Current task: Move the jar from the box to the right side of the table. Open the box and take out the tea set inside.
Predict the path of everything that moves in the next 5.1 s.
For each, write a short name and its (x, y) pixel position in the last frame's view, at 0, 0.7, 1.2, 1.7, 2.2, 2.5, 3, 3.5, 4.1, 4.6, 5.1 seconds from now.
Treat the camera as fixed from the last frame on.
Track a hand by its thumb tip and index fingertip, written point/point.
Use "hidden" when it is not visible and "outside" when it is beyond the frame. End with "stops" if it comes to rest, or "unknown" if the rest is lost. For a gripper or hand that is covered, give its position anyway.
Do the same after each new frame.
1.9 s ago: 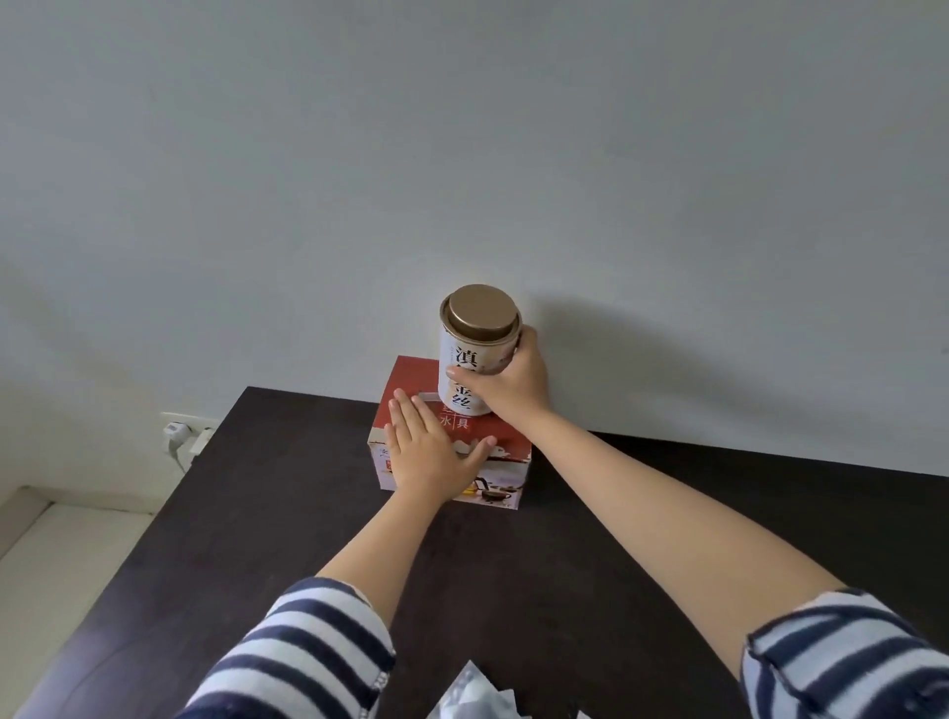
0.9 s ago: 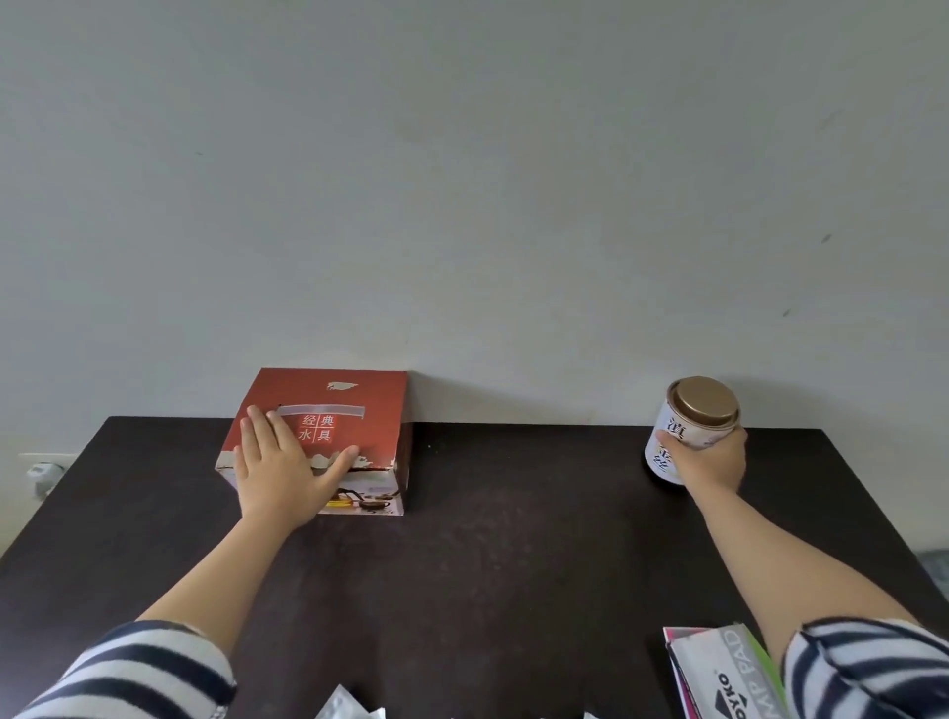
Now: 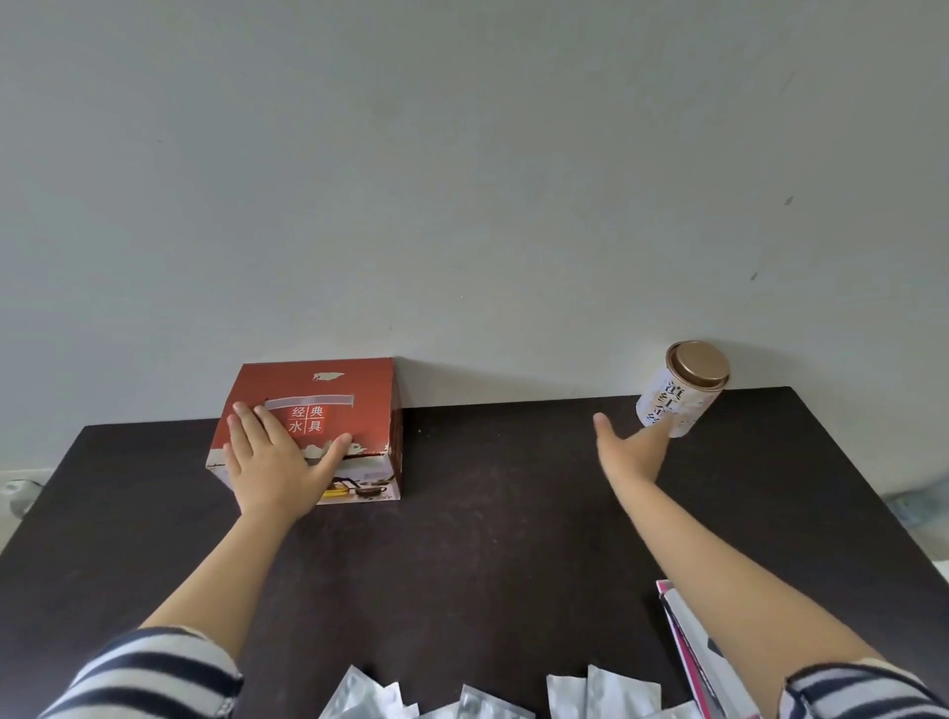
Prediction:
red cardboard tea set box: (311, 431) (311, 431) (307, 468) (303, 528) (307, 530) (306, 530) (301, 536) (303, 531) (280, 553) (312, 497) (312, 522)
left hand: (348, 436)/(258, 411) (297, 444)/(218, 415) (292, 492)/(201, 461) (275, 559)/(189, 522) (285, 600)/(234, 528) (290, 605)/(237, 528) (277, 598)/(219, 523) (279, 571)/(168, 543) (232, 503)/(104, 453) (266, 449)/(229, 405) (259, 479)/(230, 438)
right hand: (599, 416)/(665, 413) (342, 460)/(372, 399) (345, 504)/(374, 439) (341, 579)/(359, 516) (319, 607)/(327, 572) (297, 609)/(318, 571) (321, 617)/(317, 570) (332, 588)/(380, 514) (311, 502)/(390, 422) (323, 453)/(370, 391) (324, 481)/(364, 424)

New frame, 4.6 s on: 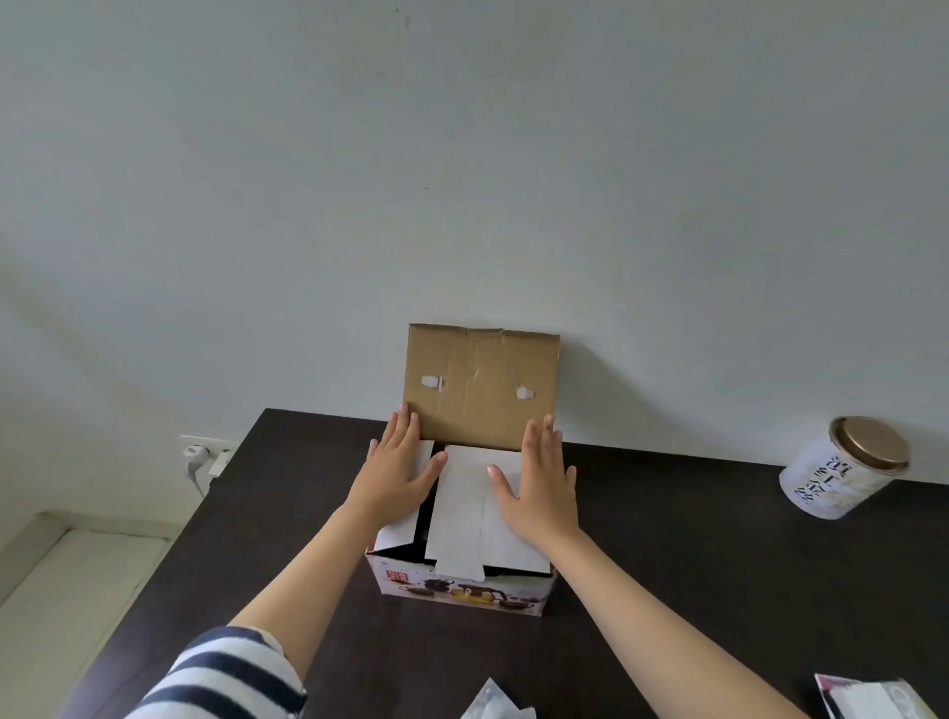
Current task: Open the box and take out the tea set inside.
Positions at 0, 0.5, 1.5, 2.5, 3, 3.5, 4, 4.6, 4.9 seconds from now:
red cardboard tea set box: (469, 504) (466, 528) (468, 543) (468, 554) (469, 542) stops
left hand: (444, 452)/(412, 408) (434, 477)/(408, 437) (424, 485)/(406, 444) (424, 485)/(406, 445) (427, 486)/(411, 445) (435, 488)/(411, 444) (419, 515)/(423, 457) (397, 515)/(385, 462) (454, 519)/(383, 479)
right hand: (490, 464)/(535, 415) (489, 491)/(523, 444) (419, 570)/(504, 494) (537, 536)/(524, 487) (578, 564)/(604, 524) (540, 549)/(560, 500) (534, 549)/(558, 500) (502, 566)/(543, 495) (480, 579)/(517, 474)

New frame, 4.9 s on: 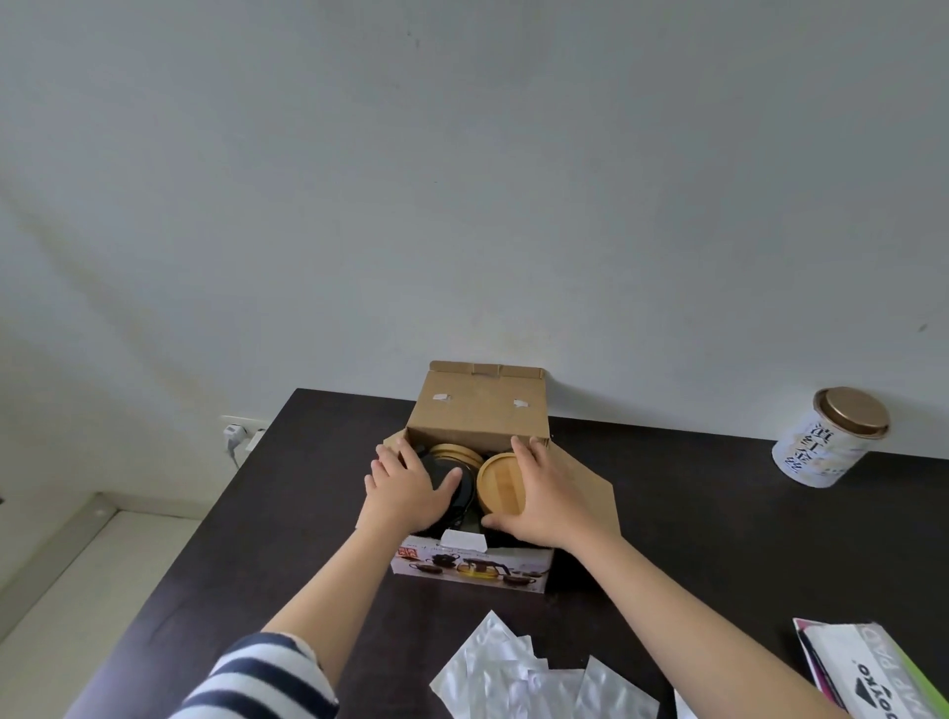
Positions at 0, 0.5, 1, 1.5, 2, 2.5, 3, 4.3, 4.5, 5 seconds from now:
stack of round bamboo coasters: (507, 485) (508, 477) (641, 470) (644, 447) stops
glass cup with black handle: hidden hidden (518, 473) (518, 473) (518, 473) (518, 473) (513, 469) (720, 452) (733, 439) (740, 435)
right hand: (480, 516)/(515, 431) (488, 508)/(512, 431) (610, 481)/(664, 451) (612, 454)/(671, 434) (609, 434)/(673, 415) (505, 457)/(529, 436) (488, 478)/(523, 440) (718, 470)/(711, 432) (739, 458)/(721, 418) (746, 454)/(726, 410)

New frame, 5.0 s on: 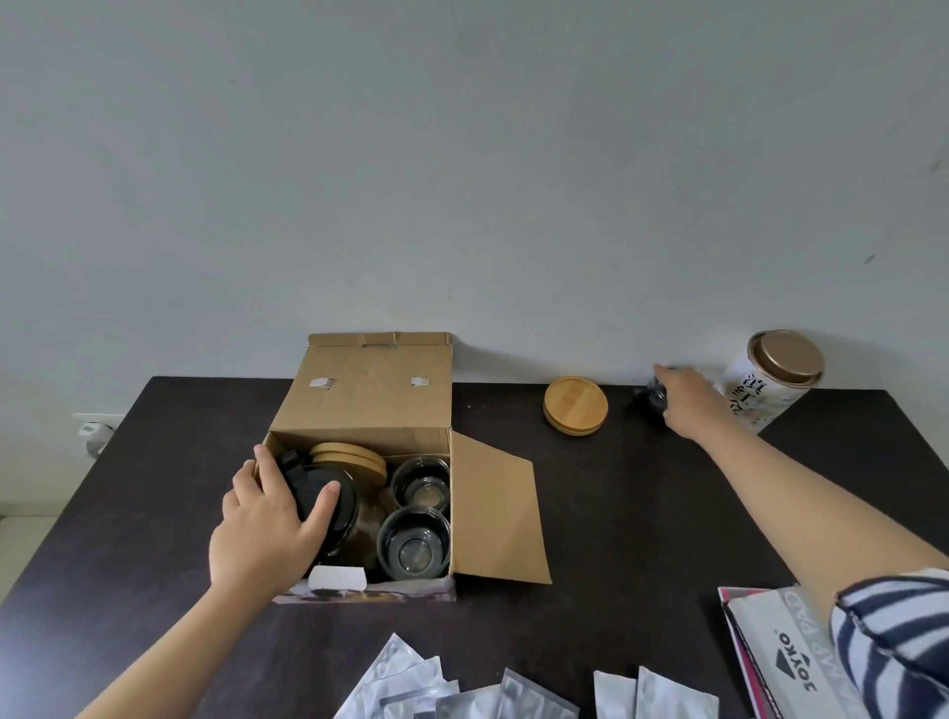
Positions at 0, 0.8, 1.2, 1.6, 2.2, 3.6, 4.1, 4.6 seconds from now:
glass cup with black handle: (414, 544) (406, 540) (401, 541) (438, 443) (673, 466) (679, 448) stops
glass cup with black handle: (423, 485) (423, 485) (423, 485) (423, 485) (423, 485) (423, 485) (412, 494) (404, 492)
right hand: (676, 411)/(657, 362) (370, 554)/(418, 510) (370, 558)/(416, 538) (410, 453)/(452, 393) (648, 465)/(696, 453) (386, 467)/(412, 435) (402, 497)/(407, 489) (386, 507)/(402, 477)

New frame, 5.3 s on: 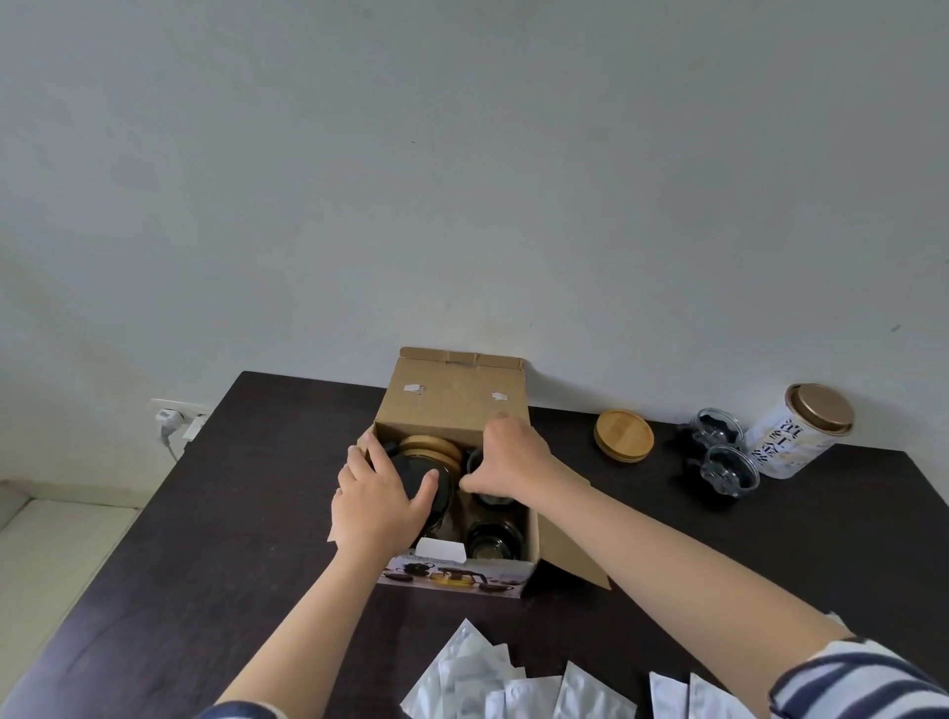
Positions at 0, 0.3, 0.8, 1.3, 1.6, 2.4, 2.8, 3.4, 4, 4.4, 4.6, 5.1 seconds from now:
glass cup with black handle: (492, 477) (504, 455) (686, 498) (729, 530) (733, 519) (744, 519) stops
glass cup with black handle: (494, 541) (494, 541) (494, 541) (494, 541) (494, 541) (494, 541) (489, 538) (490, 528) (581, 441) (745, 475) (807, 495) (803, 507)
left hand: (432, 468)/(366, 429) (433, 469)/(366, 430) (429, 469)/(363, 430) (430, 467)/(364, 429) (430, 467)/(365, 428) (431, 467)/(364, 428) (430, 467)/(365, 428) (431, 468)/(365, 430) (431, 469)/(367, 427) (448, 466)/(421, 425) (474, 480)/(419, 432) (483, 487)/(418, 435)
right hand: (465, 482)/(492, 455) (486, 457)/(523, 431) (675, 524)/(670, 464) (728, 553)/(718, 501) (732, 542)/(722, 490) (510, 483)/(509, 445) (466, 547)/(486, 526) (471, 546)/(483, 510) (571, 453)/(579, 425) (728, 479)/(759, 473) (766, 485)/(799, 481) (778, 502)/(811, 492)

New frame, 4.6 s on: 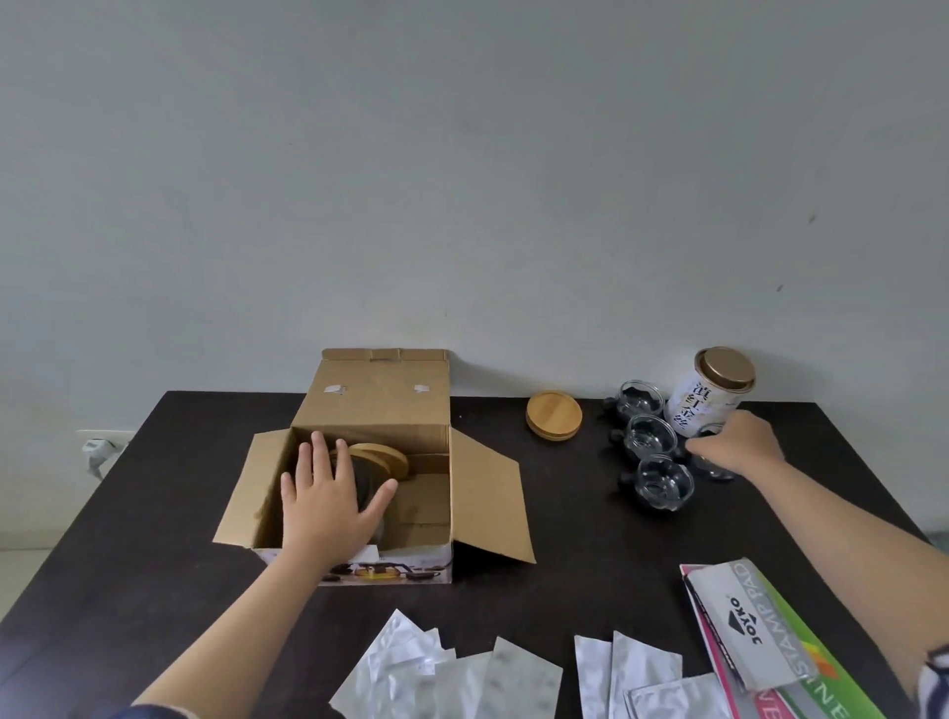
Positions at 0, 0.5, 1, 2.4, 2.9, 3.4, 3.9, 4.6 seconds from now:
stack of round bamboo coasters: (377, 461) (377, 461) (377, 461) (359, 457) (360, 456) (363, 436) (556, 437) (567, 482)
left hand: (391, 475)/(338, 435) (399, 481)/(339, 437) (396, 484)/(337, 439) (364, 474)/(306, 435) stops
right hand: (677, 448)/(708, 441) (694, 464)/(725, 451) (692, 459)/(709, 429) (344, 441)/(391, 445) (341, 442)/(387, 459) (357, 415)/(392, 427) (543, 431)/(566, 447) (539, 507)/(606, 479)

